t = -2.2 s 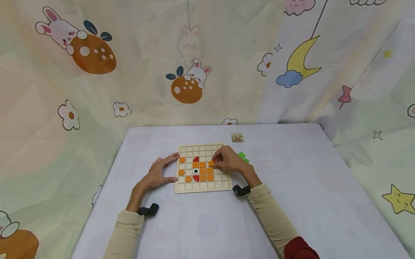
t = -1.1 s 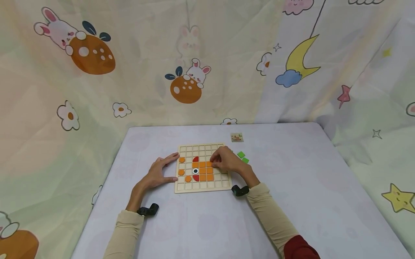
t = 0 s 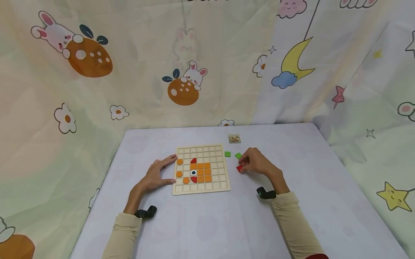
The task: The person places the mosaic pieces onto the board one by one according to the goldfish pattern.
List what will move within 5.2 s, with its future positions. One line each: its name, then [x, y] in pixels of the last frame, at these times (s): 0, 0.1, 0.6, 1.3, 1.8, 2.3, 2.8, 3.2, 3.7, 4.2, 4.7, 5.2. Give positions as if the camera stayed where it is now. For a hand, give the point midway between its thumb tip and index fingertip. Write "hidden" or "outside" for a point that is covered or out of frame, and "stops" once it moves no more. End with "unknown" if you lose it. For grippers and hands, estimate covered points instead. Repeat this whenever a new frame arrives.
red quarter-circle tile: [239, 168] [239, 168] [239, 168] [236, 170] [223, 173] [217, 177] stops
right hand: [242, 169] [242, 169] [242, 170] [238, 174] [225, 175] [218, 178] [217, 178] [216, 178] [223, 173] [241, 166] [245, 165] [244, 164]

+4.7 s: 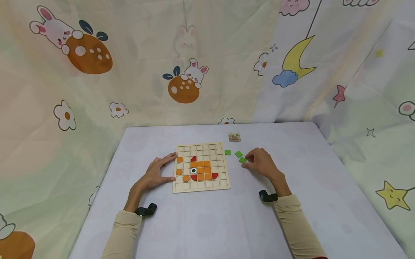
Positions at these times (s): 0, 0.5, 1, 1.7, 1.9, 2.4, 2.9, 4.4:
green square tile: [243, 160] [242, 161] [239, 160] [228, 157] [225, 156] [222, 156] stops
right hand: [245, 163] [245, 162] [242, 161] [231, 158] [227, 157] [224, 157] [222, 157] [241, 155]

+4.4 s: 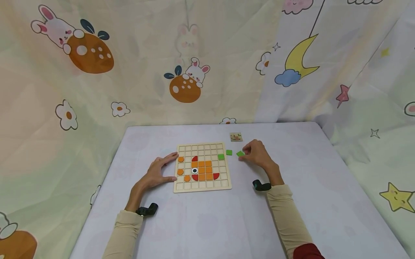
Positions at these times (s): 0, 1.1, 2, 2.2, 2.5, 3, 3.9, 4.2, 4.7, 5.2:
green square tile: [241, 153] [239, 153] [230, 154] [228, 154] [224, 155] [219, 156] [214, 157] stops
right hand: [242, 155] [242, 154] [233, 154] [231, 155] [227, 156] [221, 157] [216, 158] [215, 158] [221, 155] [230, 152]

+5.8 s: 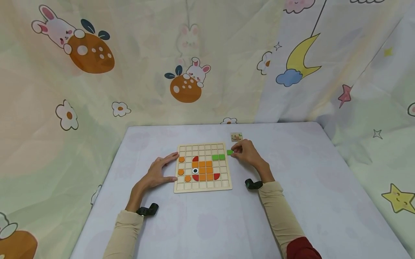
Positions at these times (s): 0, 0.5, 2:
green square tile: [230, 153] [228, 151] [215, 151]
right hand: [233, 153] [231, 151] [217, 151]

